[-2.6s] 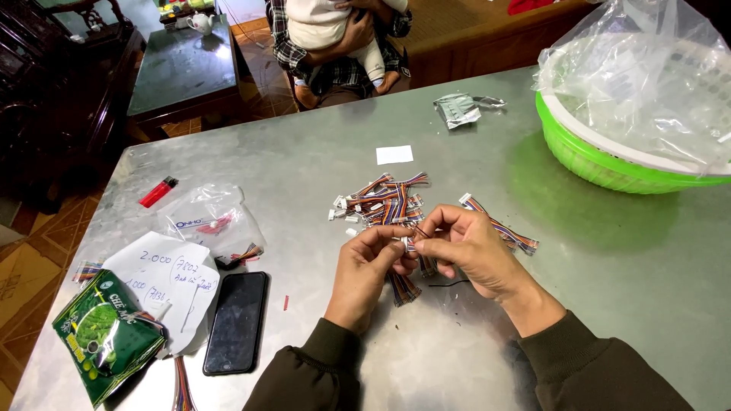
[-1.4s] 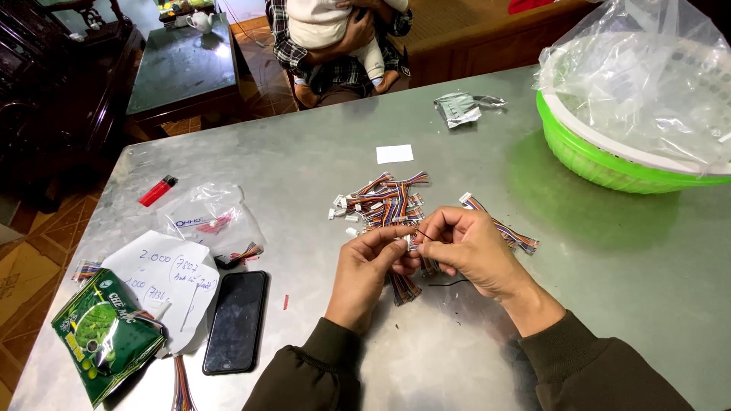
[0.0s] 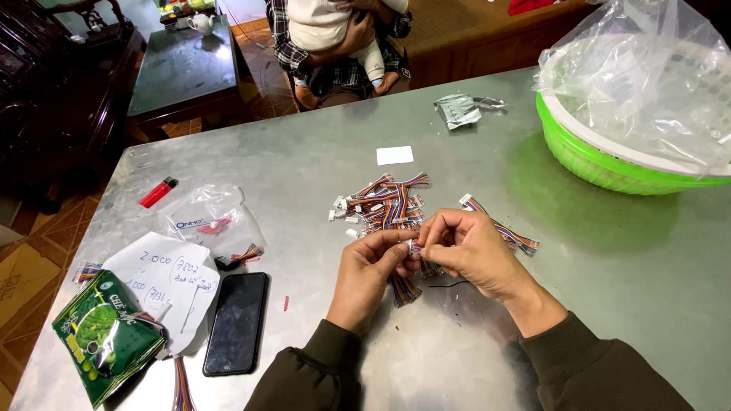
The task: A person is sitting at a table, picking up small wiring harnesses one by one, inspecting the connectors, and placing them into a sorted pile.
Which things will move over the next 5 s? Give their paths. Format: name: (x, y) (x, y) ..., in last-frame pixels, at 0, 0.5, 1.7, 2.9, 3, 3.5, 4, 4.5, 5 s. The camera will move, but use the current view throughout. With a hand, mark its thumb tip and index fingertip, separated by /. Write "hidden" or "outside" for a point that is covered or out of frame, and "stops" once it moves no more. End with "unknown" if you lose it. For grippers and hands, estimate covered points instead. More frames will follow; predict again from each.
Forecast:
multicolored wire harness with white connectors: (419, 250) (473, 234) (345, 267) hidden hidden hidden hidden hidden hidden
multicolored ribbon wire harness: hidden (423, 249) (423, 249) (409, 241) (408, 238) (421, 229) (430, 226) (432, 203) (424, 227)
left hand: (406, 246)/(413, 234) (389, 241)/(392, 227) (383, 250)/(382, 245) (365, 243)/(368, 238) (373, 247)/(373, 242) (397, 255)/(389, 248) (404, 259)/(407, 252) (393, 256)/(394, 248) (415, 250)/(416, 257)
right hand: (420, 257)/(428, 254) (466, 217)/(471, 213) (434, 391)/(461, 405) (423, 260)/(429, 264) (423, 259)/(429, 263) (430, 231)/(431, 224) (440, 226)/(435, 218) (431, 218)/(425, 209) (411, 242)/(417, 236)

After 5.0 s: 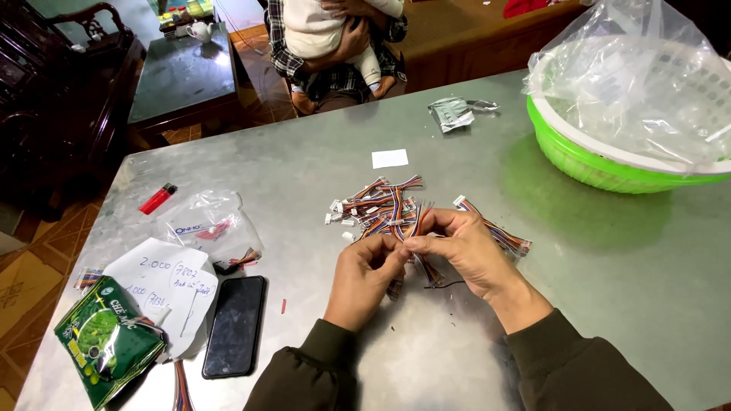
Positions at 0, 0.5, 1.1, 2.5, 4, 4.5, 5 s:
multicolored ribbon wire harness: (416, 227) (417, 237) (416, 222) (429, 220) (416, 234) (415, 245) (412, 235)
left hand: (408, 250)/(409, 257) (412, 264)/(411, 269) (401, 244)/(409, 255) (391, 250)/(388, 245) (389, 239)/(395, 223) (387, 238)/(395, 229) (394, 237)/(398, 231)
right hand: (404, 243)/(409, 236) (411, 228)/(419, 225) (400, 240)/(412, 246) (418, 231)/(420, 230) (401, 250)/(409, 242) (397, 260)/(405, 253) (401, 248)/(406, 248)

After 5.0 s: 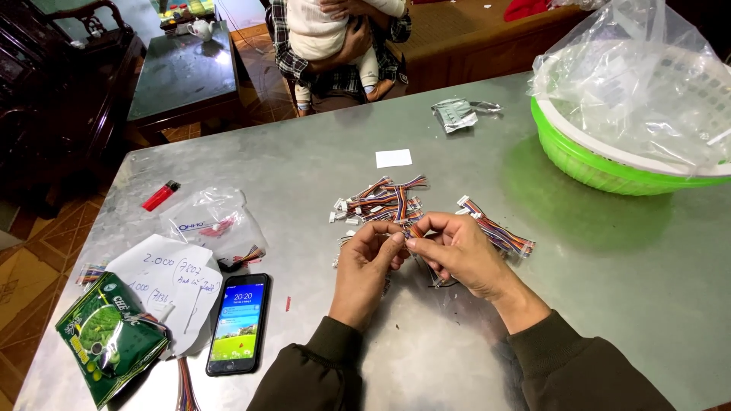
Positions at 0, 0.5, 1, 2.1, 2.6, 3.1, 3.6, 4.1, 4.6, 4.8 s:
left hand: (400, 235)/(403, 229) (403, 243)/(406, 226) (406, 245)/(410, 224) (402, 236)/(404, 231) (402, 235)/(405, 233) (405, 250)/(406, 226) (404, 249)/(407, 225) (401, 238)/(404, 228) (406, 249)/(407, 227) (406, 249)/(407, 226)
right hand: (407, 246)/(411, 246) (412, 245)/(419, 241) (411, 252)/(420, 246) (409, 249)/(417, 242) (408, 253)/(418, 245) (416, 248)/(424, 242) (413, 250)/(425, 244) (410, 249)/(420, 246) (415, 244)/(430, 243) (415, 246)/(430, 244)

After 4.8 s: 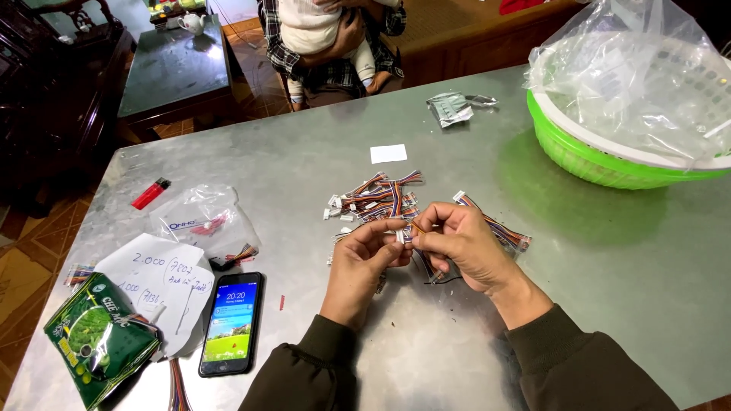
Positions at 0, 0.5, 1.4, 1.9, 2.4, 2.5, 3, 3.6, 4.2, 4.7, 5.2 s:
left hand: (401, 246)/(402, 222) (399, 245)/(402, 225) (403, 246)/(403, 225) (400, 245)/(402, 224) (398, 232)/(399, 227) (398, 231)/(400, 228) (400, 240)/(402, 227) (395, 232)/(399, 226) (398, 236)/(399, 230) stops

